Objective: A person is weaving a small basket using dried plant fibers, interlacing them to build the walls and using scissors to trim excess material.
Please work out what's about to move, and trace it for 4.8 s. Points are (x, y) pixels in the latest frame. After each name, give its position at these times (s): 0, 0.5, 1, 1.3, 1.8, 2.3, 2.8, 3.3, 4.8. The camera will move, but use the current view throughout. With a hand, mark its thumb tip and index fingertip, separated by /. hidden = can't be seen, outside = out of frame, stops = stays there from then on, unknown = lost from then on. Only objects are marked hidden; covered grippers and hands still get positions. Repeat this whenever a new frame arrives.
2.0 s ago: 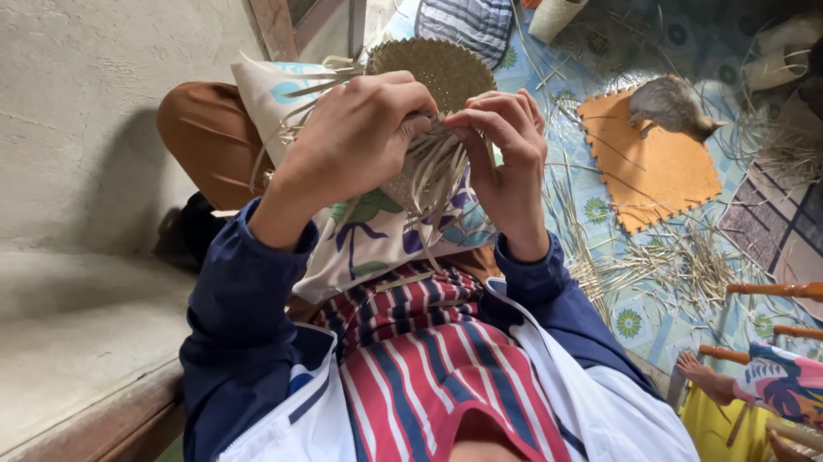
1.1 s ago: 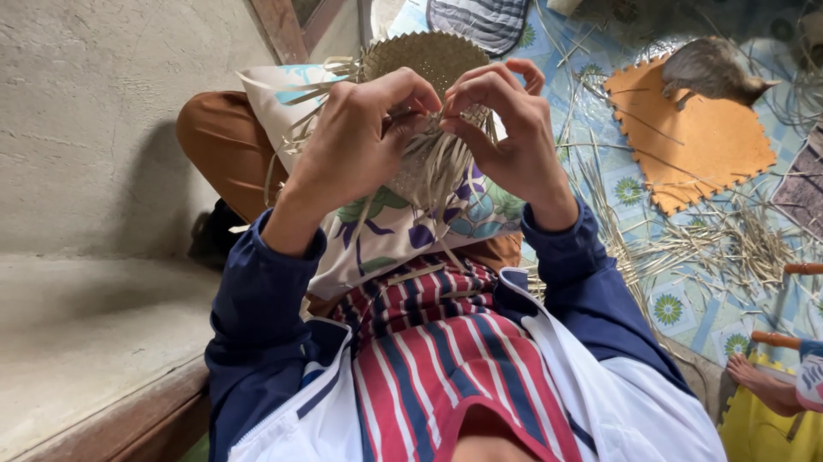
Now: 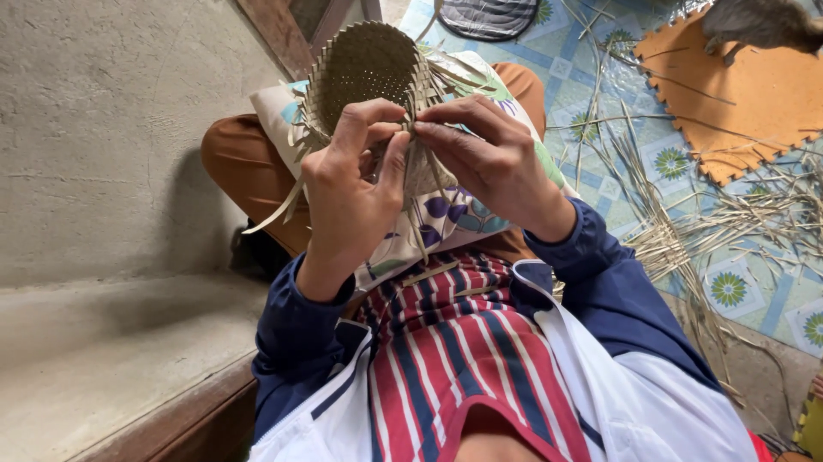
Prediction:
small woven basket: (370, 96) (369, 93) (367, 96) (376, 95) (411, 105) (409, 99) (421, 107) (454, 63) (360, 97)
left hand: (407, 133)/(399, 116) (393, 125)/(396, 110) (379, 122)/(383, 112) (392, 120)/(393, 110) (401, 130)/(377, 121) (382, 121)/(380, 137) (401, 134)/(398, 144) (389, 167)/(362, 150) (263, 64)/(285, 54)
right hand: (425, 142)/(414, 122) (410, 156)/(421, 146) (408, 179)/(415, 161) (411, 175)/(416, 170) (414, 122)/(405, 94) (410, 120)/(418, 126) (435, 119)/(441, 119) (438, 147)/(432, 157) (477, 103)/(441, 93)

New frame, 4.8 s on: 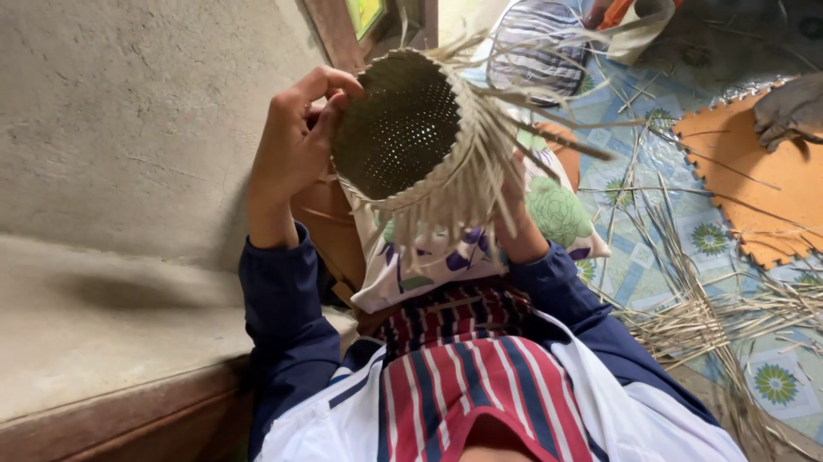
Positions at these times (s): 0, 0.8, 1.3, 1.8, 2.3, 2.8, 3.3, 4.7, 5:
small woven basket: (411, 139) (443, 126) (435, 142) (432, 136) (418, 140) (411, 138) (420, 142) (418, 151) (419, 152)
left hand: (343, 102)/(362, 96) (404, 123)/(406, 105) (426, 143)/(426, 147) (411, 137)/(406, 144) (419, 151)/(422, 134) (422, 153)/(425, 135) (419, 154)/(423, 137) (399, 207)/(404, 175) (393, 204)/(401, 181)
right hand: (512, 157)/(481, 145) (463, 229)/(470, 184) (475, 165)/(427, 178) (490, 143)/(486, 136) (452, 173)/(451, 153) (442, 150)/(450, 144) (444, 189)/(452, 192) (435, 167)/(440, 164) (432, 152)/(449, 156)

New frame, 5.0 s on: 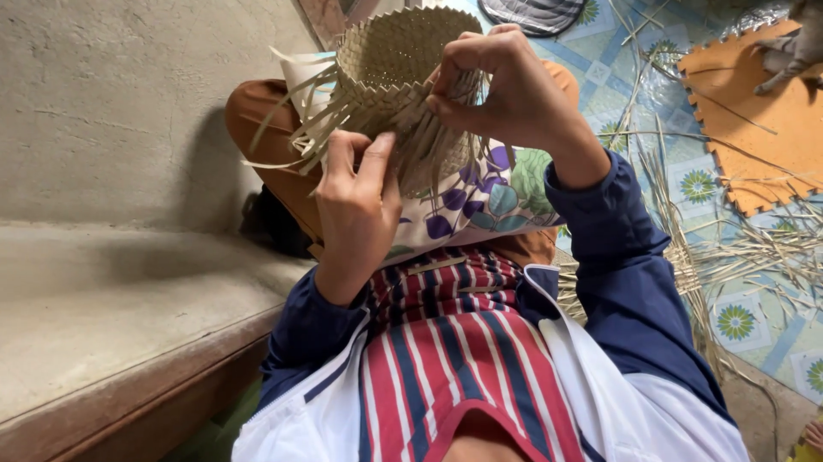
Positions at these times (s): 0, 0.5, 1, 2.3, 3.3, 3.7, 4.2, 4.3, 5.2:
thin pink-handled tool: hidden hidden hidden (292, 189) (293, 189) (292, 195) (294, 198) (286, 197) (284, 205)
left hand: (378, 160)/(388, 133) (384, 157)/(393, 132) (381, 156)/(391, 131) (372, 129)/(379, 108) (380, 129)/(388, 118) (394, 134)/(385, 121) (381, 133)/(396, 121) (370, 138)/(389, 123) (376, 139)/(391, 128)
right hand: (424, 97)/(446, 102) (424, 82)/(438, 81) (418, 82)/(429, 79) (414, 92)/(416, 84) (417, 100)/(419, 79) (415, 99)/(419, 82) (421, 101)/(422, 82) (418, 104)/(420, 85) (417, 111)/(420, 96)

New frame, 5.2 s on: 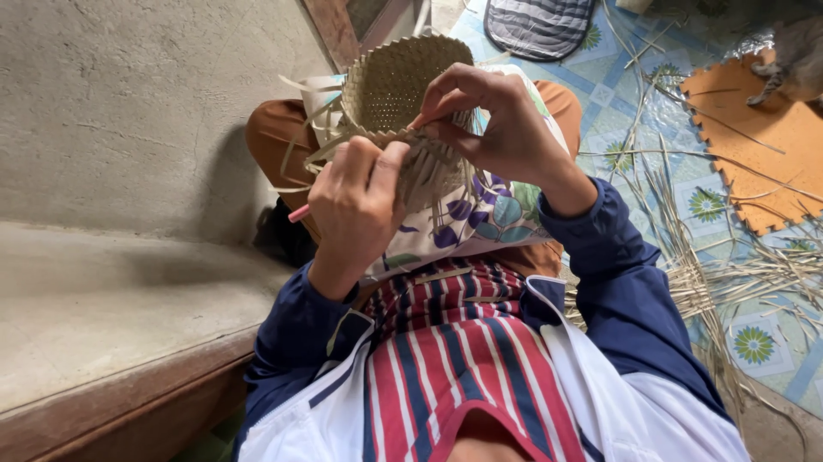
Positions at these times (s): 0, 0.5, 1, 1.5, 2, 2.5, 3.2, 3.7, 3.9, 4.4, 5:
small woven basket: (408, 115) (411, 117) (427, 118) (429, 126) (431, 123) (436, 127) (409, 118) (410, 108) (387, 101) (385, 103) (408, 105)
thin pink-handled tool: (300, 213) (310, 211) (308, 206) (305, 200) (306, 225) (294, 212) (306, 198) (313, 190) (312, 189) (307, 184) (300, 175)
left hand: (385, 153)/(399, 144) (409, 162)/(409, 152) (421, 160)/(397, 180) (423, 172)/(418, 186) (417, 176)/(396, 196) (425, 172)/(406, 201) (430, 152)/(416, 140) (432, 138)/(420, 145) (429, 141)/(414, 161) (427, 143)/(410, 155) (428, 153)/(419, 160)
right hand: (423, 128)/(426, 114) (423, 140)/(425, 120) (413, 148)/(417, 136) (422, 134)/(427, 109) (420, 164)/(429, 168) (429, 169)/(410, 169) (435, 126)/(430, 133) (438, 137)/(450, 133) (454, 124)/(450, 113) (448, 126)/(441, 104) (479, 128)/(485, 92)

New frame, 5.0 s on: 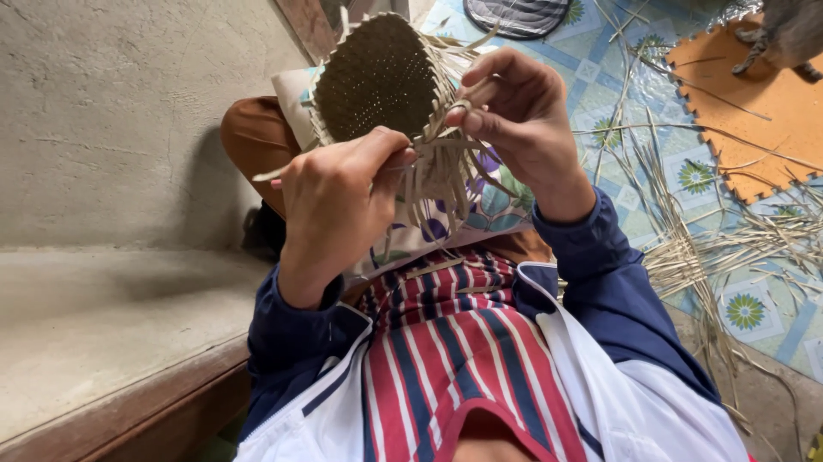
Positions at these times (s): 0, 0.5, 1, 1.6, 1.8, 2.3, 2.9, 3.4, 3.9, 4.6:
small woven basket: (386, 103) (399, 118) (394, 111) (428, 155) (431, 159) (442, 150) (424, 113) (423, 110) (423, 107) (413, 110)
thin pink-handled tool: (276, 184) hidden hidden (270, 117) (279, 106) (267, 163) (300, 206) (286, 212) (294, 185) (305, 190)
left hand: (411, 151)/(401, 159) (414, 155)/(398, 166) (394, 134)/(389, 138) (408, 149)/(412, 154) (425, 137)/(415, 140) (449, 172)/(393, 107) (409, 144)/(401, 125) (399, 140)/(405, 134) (392, 137)/(406, 125) (385, 139)/(389, 130)
right hand: (462, 122)/(466, 84) (488, 157)/(497, 89) (430, 223)/(428, 210) (450, 189)/(452, 165) (432, 185)/(415, 176) (452, 162)/(462, 140) (436, 123)/(440, 123) (435, 123)/(444, 128) (439, 117)/(444, 122) (473, 124)/(477, 79)

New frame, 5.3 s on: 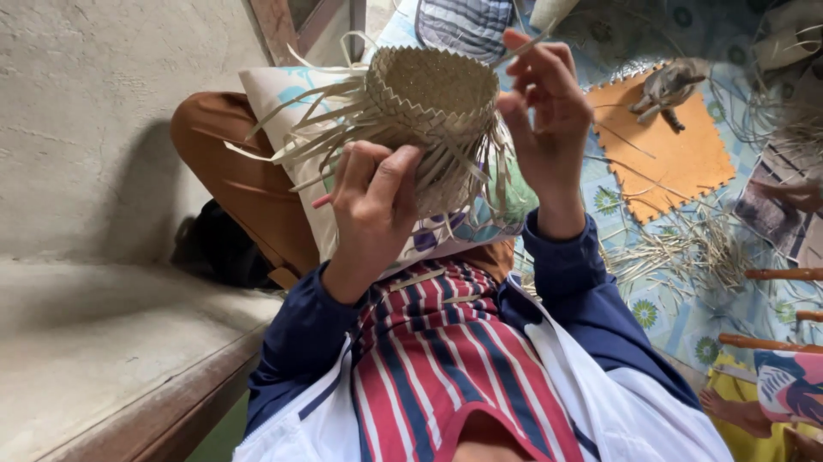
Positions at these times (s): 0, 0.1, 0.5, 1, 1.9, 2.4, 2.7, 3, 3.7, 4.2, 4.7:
small woven basket: (430, 118) (430, 121) (427, 118) (423, 116) (422, 113) (421, 113) (421, 114) (419, 123) (426, 126) (407, 105) (401, 104)
thin pink-handled tool: (323, 200) (321, 203) (321, 209) (332, 204) (329, 199) (325, 200) (323, 203) (255, 129) (313, 53) hidden hidden
left hand: (409, 155)/(414, 150) (405, 160)/(413, 151) (408, 158)/(417, 150) (422, 159)/(416, 152) (405, 153)/(416, 140) (397, 155)/(419, 141) (388, 161)/(422, 143) (427, 120)/(391, 98) (428, 125)/(412, 126) (438, 118)/(421, 129) (424, 110)/(412, 135)
right hand: (502, 99)/(504, 64) (525, 63)/(505, 47) (524, 47)/(528, 23) (497, 116)/(501, 112) (467, 135)/(473, 133) (456, 128)/(464, 132) (452, 127)/(461, 128) (432, 116)/(443, 115) (434, 122)/(446, 118) (442, 137)/(442, 121) (436, 180)/(438, 182)

